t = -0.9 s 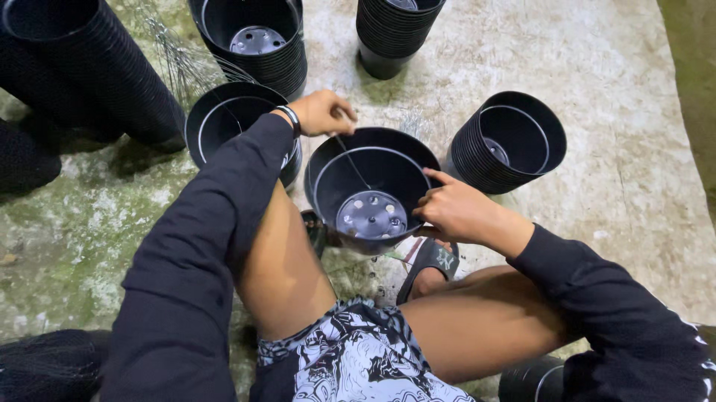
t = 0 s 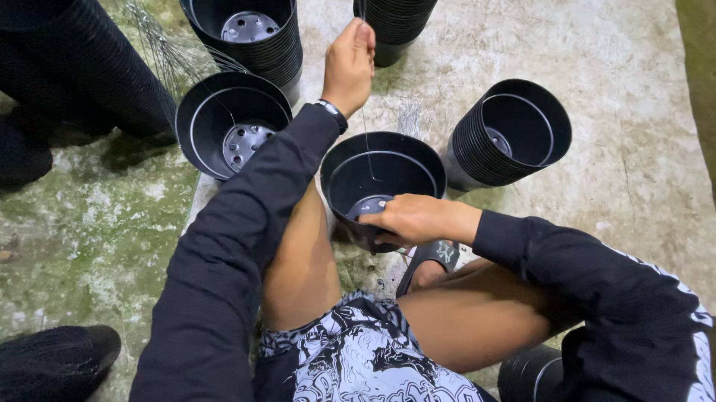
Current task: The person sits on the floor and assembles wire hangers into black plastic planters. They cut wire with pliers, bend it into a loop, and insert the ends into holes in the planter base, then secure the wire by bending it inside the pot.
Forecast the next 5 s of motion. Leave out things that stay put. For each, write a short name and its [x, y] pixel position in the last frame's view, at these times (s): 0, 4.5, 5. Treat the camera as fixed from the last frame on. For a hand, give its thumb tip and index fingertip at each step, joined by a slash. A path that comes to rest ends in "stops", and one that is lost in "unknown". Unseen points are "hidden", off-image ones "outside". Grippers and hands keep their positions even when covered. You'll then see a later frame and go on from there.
black plastic planter: [383, 188] [236, 124] [235, 125]
right hand: [383, 244]/[363, 222] [236, 185]/[249, 179] [235, 189]/[244, 172]

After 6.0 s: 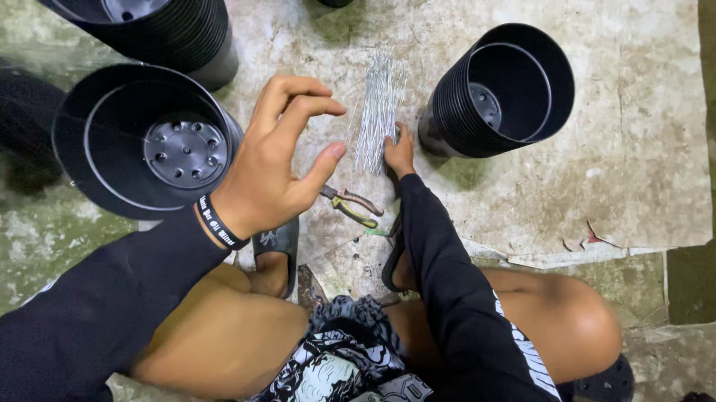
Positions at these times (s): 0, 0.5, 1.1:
left hand: [341, 147]/[340, 109] [327, 130]/[325, 105] [291, 56]/[304, 58]
right hand: [382, 124]/[396, 107] [390, 93]/[390, 77] [319, 125]/[313, 114]

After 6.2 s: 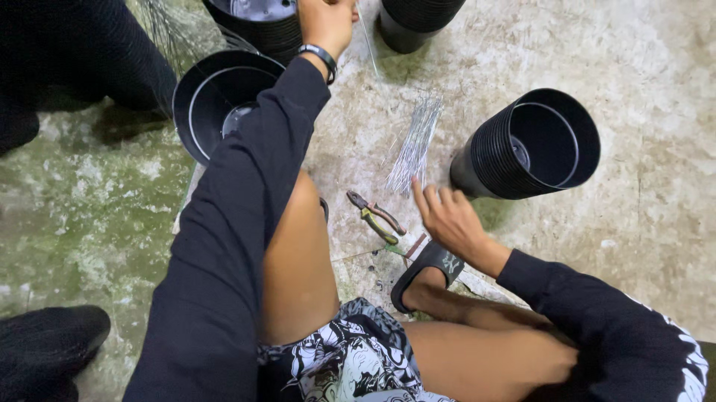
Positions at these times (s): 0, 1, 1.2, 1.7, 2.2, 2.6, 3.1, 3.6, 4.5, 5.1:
pliers with yellow and pink handles: [375, 216] [375, 216] [375, 216] [375, 216] [375, 216] [369, 211] [372, 206] [366, 207] stops
small bunch of thin wires: hidden [422, 147] [422, 145] [431, 142] [418, 172] [302, 203] [298, 214] [297, 216] [289, 211] [289, 209]
right hand: [428, 209]/[416, 179] [429, 151]/[433, 148] [429, 148]/[433, 146] [437, 142]/[442, 142] [418, 173]/[423, 171] [366, 227]/[374, 202] [367, 213]/[375, 199] [354, 204]/[349, 207] [354, 207]/[353, 204] [347, 215]/[352, 214]

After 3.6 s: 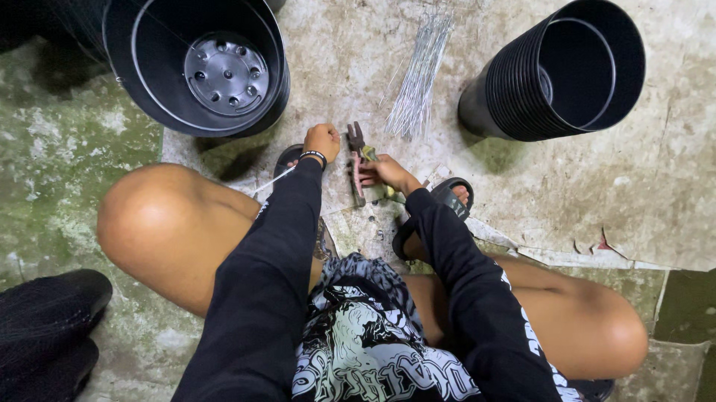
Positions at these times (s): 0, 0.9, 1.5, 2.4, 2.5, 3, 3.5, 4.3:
right hand: [350, 158]/[345, 160] [350, 161]/[349, 157] [343, 170]/[348, 169] [343, 171]/[349, 169] [346, 170]/[351, 164] [350, 160]/[356, 154] [348, 153]/[356, 149] [349, 156]/[359, 145]

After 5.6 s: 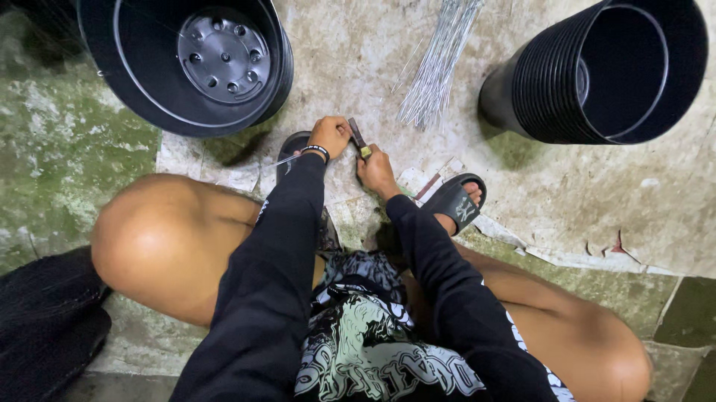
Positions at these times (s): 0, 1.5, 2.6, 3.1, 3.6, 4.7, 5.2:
pliers with yellow and pink handles: [364, 150] [363, 159] [367, 165] [362, 164] [363, 159] [358, 158] [357, 152]
small bunch of thin wires: [289, 160] [281, 172] [282, 173] hidden hidden [282, 162] [282, 168]
right hand: [351, 145]/[359, 141] [342, 164]/[339, 157] [354, 171]/[351, 165] [346, 172]/[338, 160] [345, 164]/[339, 154] [340, 159]/[347, 157] [344, 151]/[350, 147]

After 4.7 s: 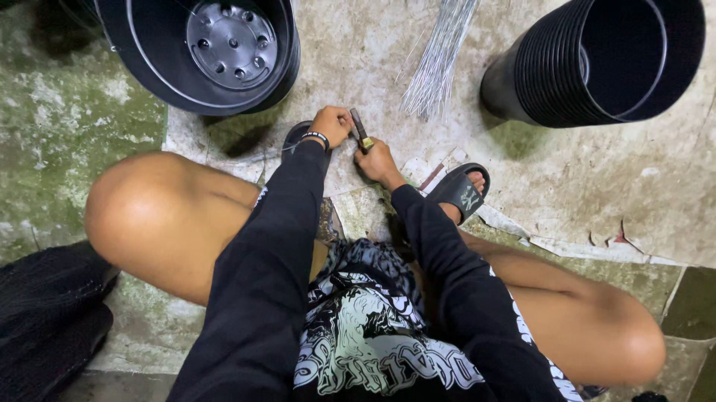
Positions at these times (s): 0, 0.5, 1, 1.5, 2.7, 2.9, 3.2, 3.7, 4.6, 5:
pliers with yellow and pink handles: [365, 142] [363, 140] [367, 142] [365, 139] [396, 150] stops
small bunch of thin wires: [289, 148] [289, 155] [288, 151] hidden [372, 121] [392, 106] [374, 102] [387, 104] [391, 96] [396, 99]
left hand: [358, 119]/[357, 119] [354, 116]/[353, 116] [358, 119]/[354, 118] [349, 116]/[352, 120] [385, 111]/[384, 111] [404, 96]/[403, 97] [445, 75]/[444, 75] [466, 84]/[463, 85] [462, 85]/[457, 86] [465, 95]/[461, 96]
right hand: [347, 143]/[354, 141] [350, 136]/[357, 132] [342, 144]/[349, 147] [345, 144]/[352, 141] [374, 105]/[377, 106] [399, 86]/[402, 86] [457, 63]/[463, 58] [497, 75]/[500, 73] [490, 86]/[494, 75] [476, 104]/[479, 91]

